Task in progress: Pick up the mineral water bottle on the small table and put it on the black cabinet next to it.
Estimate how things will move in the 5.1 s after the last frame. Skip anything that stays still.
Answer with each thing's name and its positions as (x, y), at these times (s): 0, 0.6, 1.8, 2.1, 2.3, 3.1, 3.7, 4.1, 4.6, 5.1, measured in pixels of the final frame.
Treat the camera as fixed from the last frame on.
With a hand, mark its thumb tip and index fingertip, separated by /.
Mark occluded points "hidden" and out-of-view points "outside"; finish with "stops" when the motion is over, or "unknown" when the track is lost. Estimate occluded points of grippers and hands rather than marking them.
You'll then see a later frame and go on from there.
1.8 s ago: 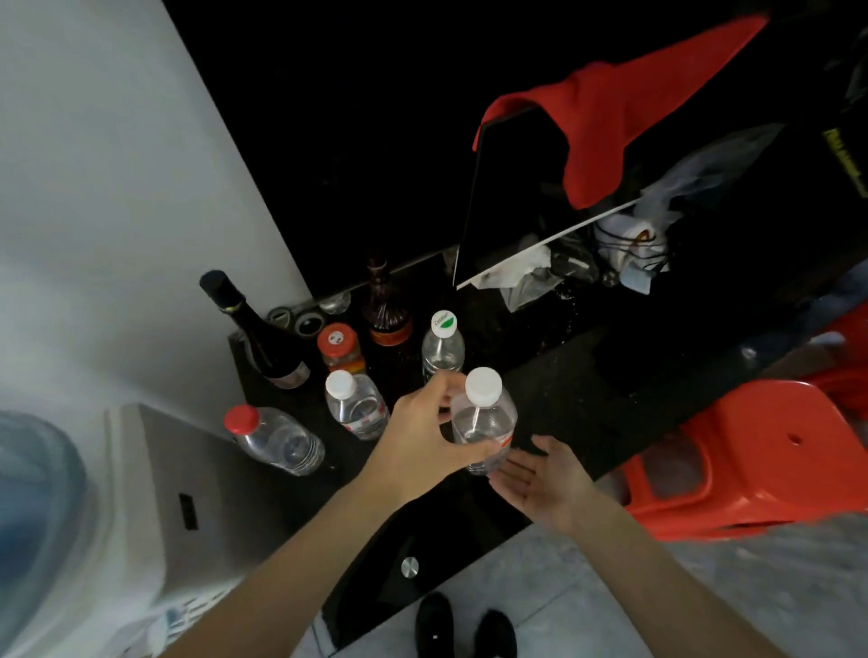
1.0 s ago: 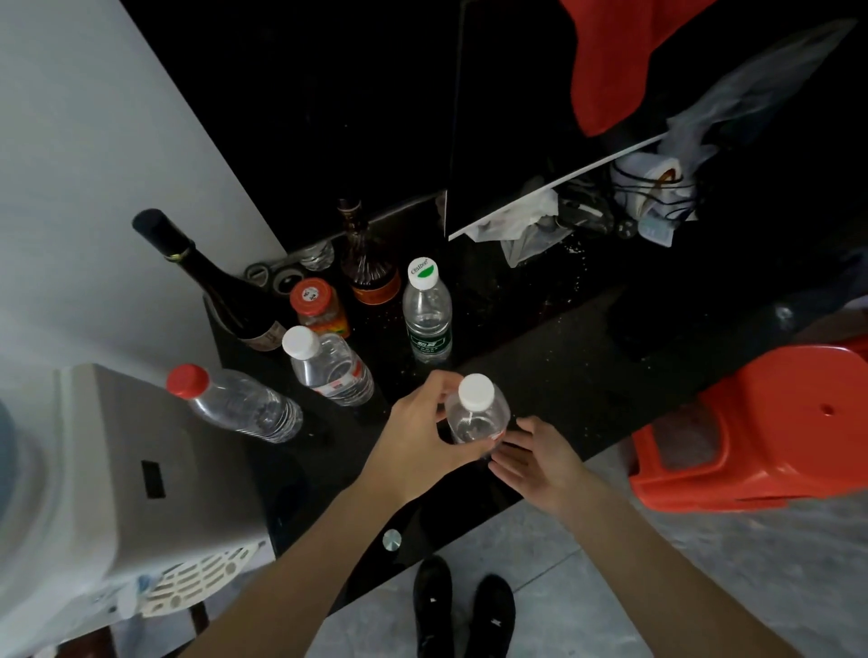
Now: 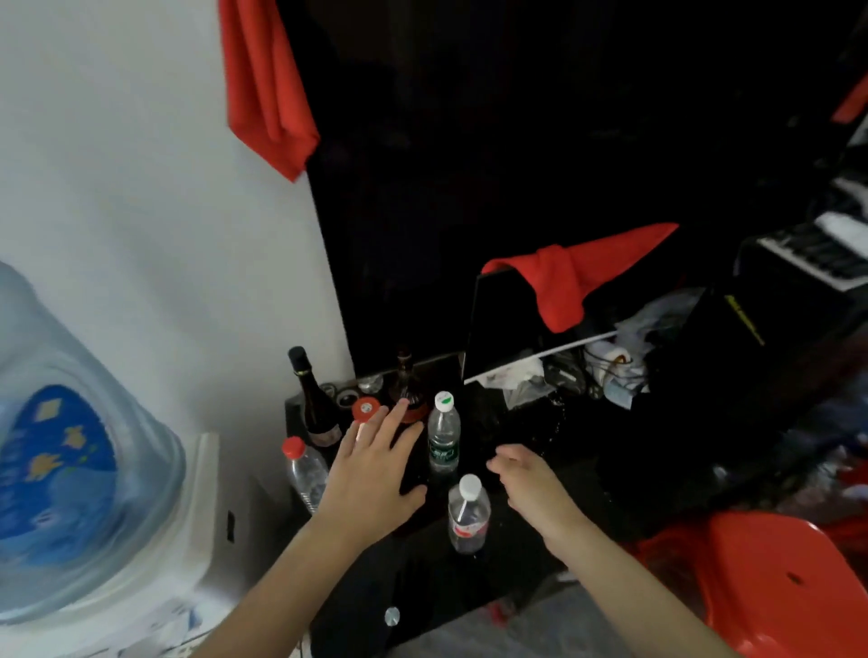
left hand: (428, 489)/(423, 420) outside unknown
right hand: (492, 460)/(484, 452) outside/(18, 581) unknown

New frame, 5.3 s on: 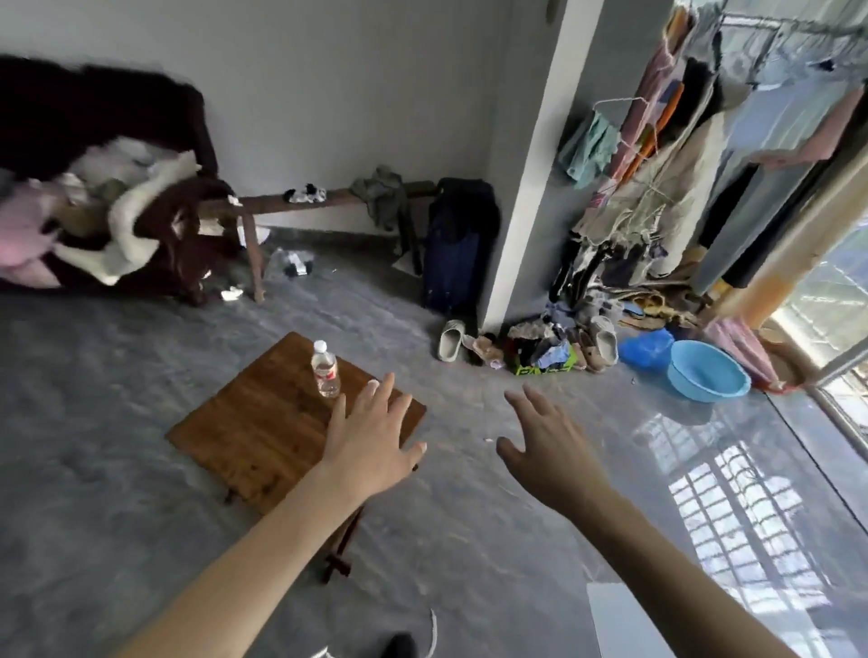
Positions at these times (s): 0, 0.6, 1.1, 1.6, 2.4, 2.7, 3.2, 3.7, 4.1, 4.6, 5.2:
clear water bottle with white cap and red-white label: (372, 391) (372, 391) (372, 391) (372, 391) (373, 403) (367, 371) (388, 259) (491, 165) (621, 184) outside hidden
left hand: (427, 434)/(408, 382) (393, 347)/(366, 320) (370, 375)/(339, 346) (383, 408)/(344, 387) (388, 410)/(363, 399) (381, 382)/(356, 363) (406, 264)/(378, 243) (504, 158)/(488, 140) (621, 186)/(629, 162) outside unknown
right hand: (495, 437)/(507, 389) (427, 319)/(425, 291) (407, 332)/(402, 319) (412, 374)/(396, 358) (395, 423)/(384, 413) (393, 389)/(382, 402) (416, 292)/(401, 309) (500, 220)/(478, 237) (622, 254)/(588, 264) outside unknown

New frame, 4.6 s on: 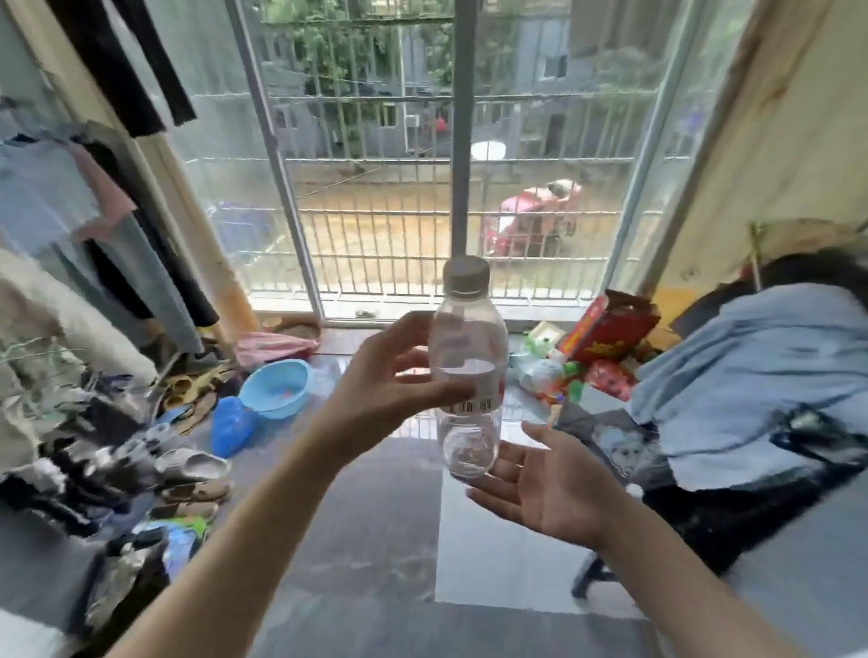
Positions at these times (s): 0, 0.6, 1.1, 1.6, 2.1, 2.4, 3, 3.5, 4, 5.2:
clear water bottle with white cap and red-white label: (468, 369) outside hidden hidden hidden hidden hidden hidden hidden hidden
left hand: (475, 386)/(460, 328) outside unknown
right hand: (515, 427)/(474, 449) outside outside unknown

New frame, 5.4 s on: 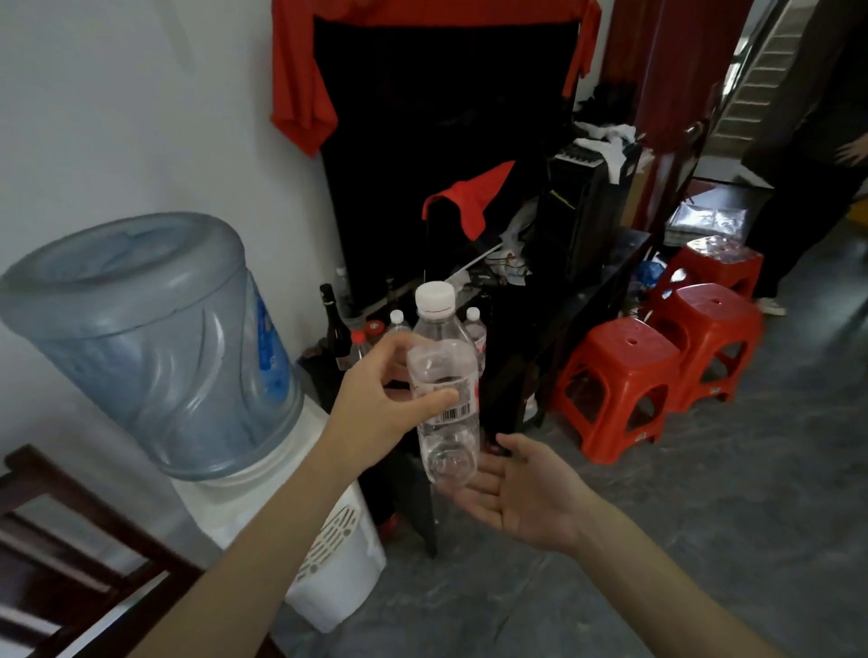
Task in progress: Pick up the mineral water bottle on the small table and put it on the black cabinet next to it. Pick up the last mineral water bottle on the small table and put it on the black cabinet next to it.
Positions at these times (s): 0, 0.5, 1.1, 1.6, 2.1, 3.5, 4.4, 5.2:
clear water bottle with white cap and red-white label: (445, 388) (438, 321) (431, 340) (434, 358) (437, 368) (437, 368) hidden hidden
left hand: (454, 394)/(435, 353) (445, 323)/(427, 297) (441, 343)/(422, 325) (447, 357)/(425, 346) (450, 374)/(426, 356) (291, 502)/(231, 475) unknown
right hand: (492, 442)/(448, 464) (473, 362)/(449, 380) (457, 361)/(440, 379) (460, 366)/(446, 383) (465, 360)/(456, 376) (326, 464)/(294, 423) unknown

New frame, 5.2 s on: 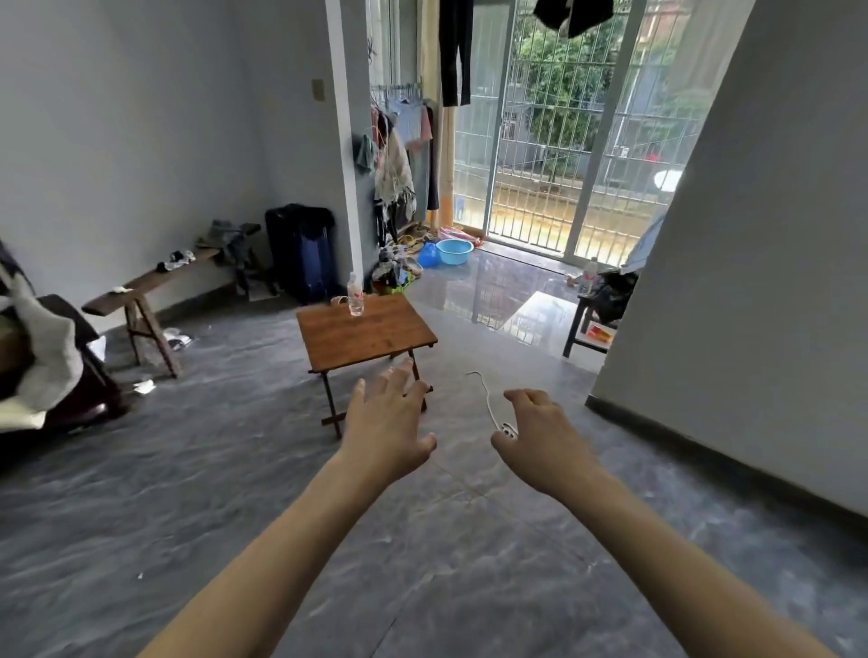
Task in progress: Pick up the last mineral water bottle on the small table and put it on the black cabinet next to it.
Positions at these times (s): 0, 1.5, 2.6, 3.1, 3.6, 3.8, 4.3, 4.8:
left hand: (438, 431)/(428, 377) (517, 241)/(507, 219) (518, 201)/(508, 191) (472, 196)/(459, 186) (424, 194)/(409, 187) (407, 205)/(390, 201) (367, 229)/(349, 231) (361, 269)/(339, 275)
right hand: (496, 431)/(507, 390) (537, 231)/(539, 219) (534, 195)/(532, 188) (484, 188)/(479, 182) (434, 188)/(427, 184) (416, 195)/(407, 192) (370, 215)/(357, 216) (356, 266)/(347, 270)

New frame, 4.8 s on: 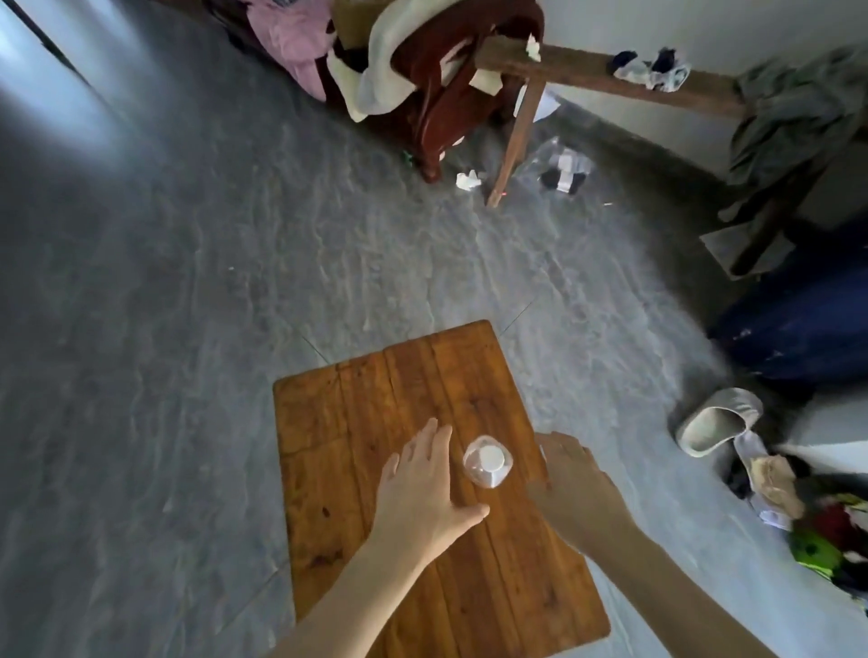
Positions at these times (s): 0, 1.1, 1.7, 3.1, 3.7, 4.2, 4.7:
clear water bottle with white cap and red-white label: (487, 461) (507, 444) outside hidden hidden hidden hidden
left hand: (491, 497)/(446, 412) (531, 477)/(510, 415) unknown
right hand: (534, 475)/(535, 436) (528, 472)/(512, 460) outside/(720, 462) unknown

